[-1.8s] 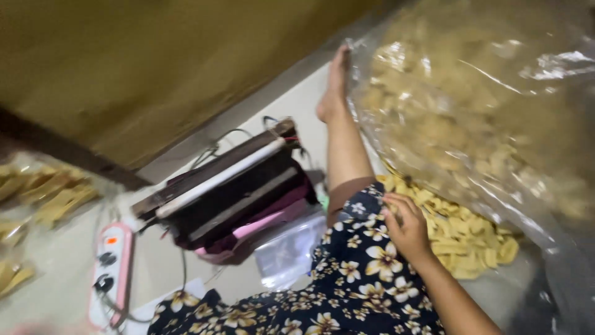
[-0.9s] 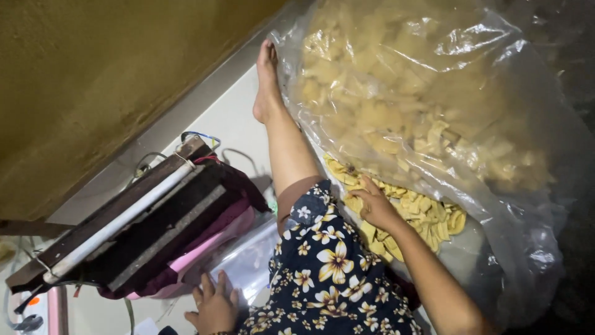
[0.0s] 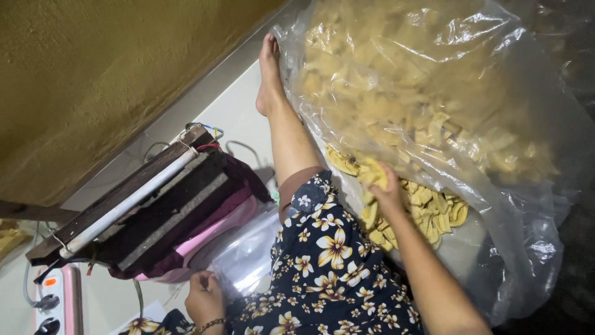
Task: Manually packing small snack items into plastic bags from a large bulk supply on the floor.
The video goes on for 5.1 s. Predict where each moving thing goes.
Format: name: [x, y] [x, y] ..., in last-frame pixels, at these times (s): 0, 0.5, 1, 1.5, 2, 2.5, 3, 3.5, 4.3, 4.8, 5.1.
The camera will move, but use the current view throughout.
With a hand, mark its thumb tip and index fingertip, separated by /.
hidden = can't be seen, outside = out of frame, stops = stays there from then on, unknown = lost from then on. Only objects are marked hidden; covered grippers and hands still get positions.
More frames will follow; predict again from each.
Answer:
handful of yellow snack strips: [374, 177] [372, 204] [360, 215] [362, 217] [371, 203] [319, 263] [280, 312] [256, 302] [262, 318] [248, 301] [240, 315]
small clear plastic bag: [232, 270] [292, 281] [290, 297] [297, 286] [283, 278] [260, 320] outside outside outside [250, 325] outside
left hand: [213, 278]/[210, 279] [298, 297]/[299, 279] [294, 295]/[260, 267] [307, 294]/[273, 250] [287, 288]/[269, 254] [251, 299]/[247, 277] outside/[213, 328] outside/[213, 305] outside/[211, 309] [252, 328]/[244, 298] outside/[222, 294]
right hand: [370, 188]/[380, 161] [390, 202]/[372, 171] [356, 230]/[366, 191] [353, 236]/[367, 205] [375, 221]/[375, 192] [338, 283]/[321, 247] [305, 326]/[276, 286] [265, 321]/[255, 288] [274, 332]/[254, 288] [263, 323]/[243, 271] [243, 325]/[227, 296]

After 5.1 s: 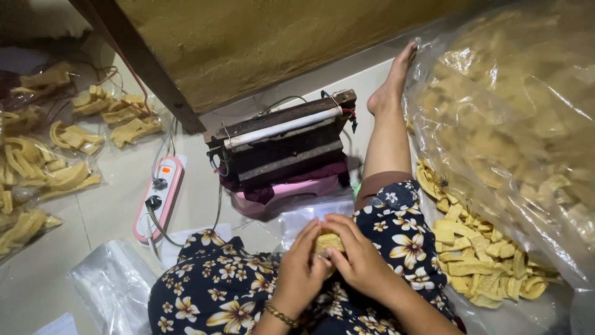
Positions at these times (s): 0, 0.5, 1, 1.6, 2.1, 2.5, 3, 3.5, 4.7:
handful of yellow snack strips: [328, 245] [305, 265] [290, 263] [345, 285] [342, 302] [343, 291] [334, 268] [325, 247] [307, 178]
small clear plastic bag: [325, 261] [302, 272] [292, 268] [344, 285] [342, 299] [345, 284] [336, 266] [326, 247] [305, 177]
left hand: [315, 259]/[319, 223] [315, 277]/[292, 215] [292, 278]/[276, 226] [335, 307]/[339, 254] [338, 294]/[339, 263] [340, 265]/[344, 246] [337, 261]/[334, 235] [300, 262]/[301, 263] [266, 148]/[267, 149]
right hand: [329, 253]/[326, 225] [320, 252]/[311, 247] [335, 265]/[325, 260] [363, 243]/[351, 244] [350, 278]/[345, 267] [355, 243]/[358, 234] [363, 236]/[347, 234] [362, 250]/[361, 254] [316, 136]/[316, 137]

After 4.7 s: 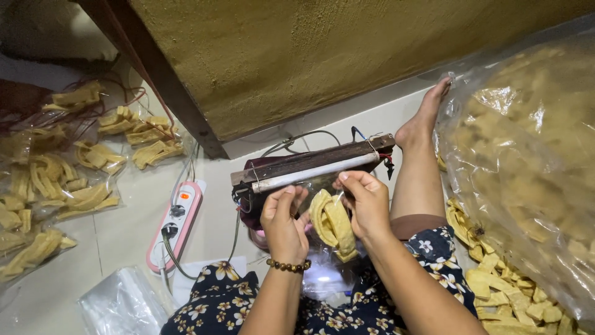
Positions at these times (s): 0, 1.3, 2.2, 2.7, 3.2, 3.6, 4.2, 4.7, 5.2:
handful of yellow snack strips: hidden hidden [459, 268] [483, 245] [479, 239] [468, 251] [505, 278] [482, 330] [421, 325]
small clear plastic bag: hidden hidden [339, 252] outside outside outside [351, 330] outside outside
right hand: [343, 177]/[343, 177] [450, 248]/[449, 237] [452, 278]/[463, 259] [490, 251]/[499, 252] [470, 249]/[493, 232] [464, 261]/[467, 244] [527, 263]/[514, 227] outside/[506, 258] [402, 325]/[445, 279]

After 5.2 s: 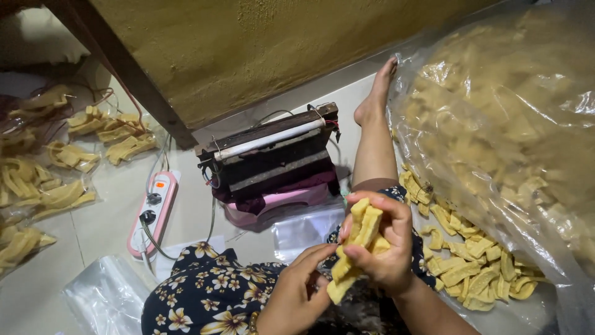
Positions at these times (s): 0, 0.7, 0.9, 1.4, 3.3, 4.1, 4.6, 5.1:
handful of yellow snack strips: [358, 247] [381, 271] [351, 292] [320, 273] [327, 284] [347, 283] [333, 293] [327, 295]
small clear plastic bag: [339, 300] [349, 298] [337, 307] [331, 286] [325, 274] [349, 283] [337, 286] [332, 293]
left hand: [325, 288]/[337, 250] [334, 288]/[351, 256] [345, 300]/[356, 253] [320, 292]/[333, 246] [329, 299]/[327, 268] [344, 308]/[346, 266] [337, 291]/[343, 268] [329, 289]/[332, 262]
right hand: [345, 251]/[373, 206] [360, 288]/[396, 274] [333, 312]/[356, 307] [344, 290]/[327, 256] [435, 235]/[431, 225] [378, 294]/[361, 263] [382, 270]/[370, 231] [365, 270]/[373, 273]

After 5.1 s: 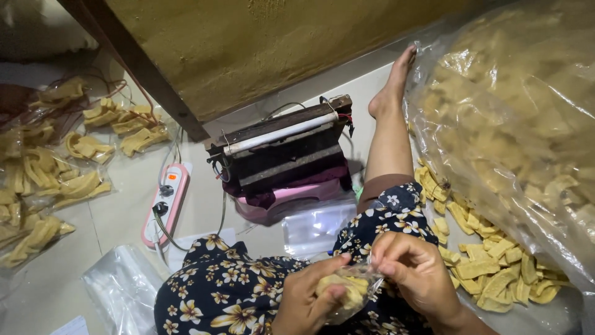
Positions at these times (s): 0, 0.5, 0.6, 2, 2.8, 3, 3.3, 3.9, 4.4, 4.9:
handful of yellow snack strips: [342, 291] [345, 287] [345, 289] [302, 194] [295, 242] [293, 257] hidden hidden hidden hidden
small clear plastic bag: [347, 289] [345, 288] [345, 295] [301, 192] [300, 231] [293, 254] hidden hidden hidden hidden
handful of yellow snack strips: hidden hidden hidden hidden hidden hidden hidden hidden [463, 208] [449, 197]
small clear plastic bag: hidden hidden hidden hidden hidden hidden hidden [318, 229] [320, 248] [368, 313]
left hand: [344, 286]/[347, 259] [316, 299]/[321, 290] [328, 306]/[329, 296] [263, 158]/[265, 158] [294, 219]/[295, 214] [265, 244]/[265, 243] [221, 236]/[221, 231] [310, 251]/[299, 227] [310, 235]/[294, 205] [349, 305]/[334, 269]
right hand: [381, 268]/[389, 271] [378, 293]/[383, 286] [378, 304]/[375, 299] [314, 146]/[313, 147] [296, 207]/[291, 208] [330, 210]/[324, 217] [401, 210]/[401, 196] [422, 202]/[429, 179] [459, 213]/[466, 219] [453, 213]/[459, 201]

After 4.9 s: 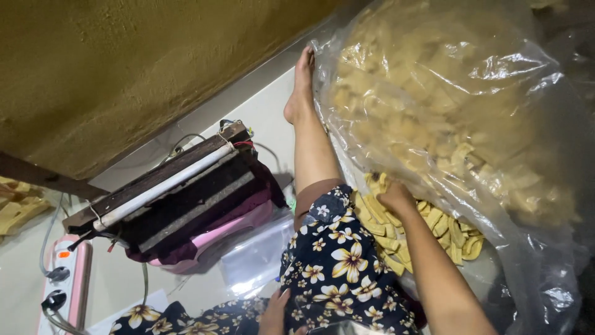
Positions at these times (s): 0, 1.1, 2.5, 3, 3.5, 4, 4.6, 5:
handful of yellow snack strips: [379, 184] [380, 199] [286, 322] [264, 312] [250, 306] [265, 295] [276, 331] [306, 326]
small clear plastic bag: [330, 327] outside outside outside [249, 328] [261, 315] [281, 334] [308, 314]
left hand: [309, 327]/[287, 291] outside/[202, 325] outside/[230, 312] [228, 334]/[223, 300] outside/[234, 307] outside/[243, 284] outside/[280, 315] outside/[306, 315]
right hand: [386, 200]/[389, 185] [387, 213]/[387, 205] [271, 329]/[253, 321] outside/[256, 312] [272, 321]/[260, 269] [283, 277]/[282, 238] [274, 296]/[271, 298] [325, 274]/[344, 277]

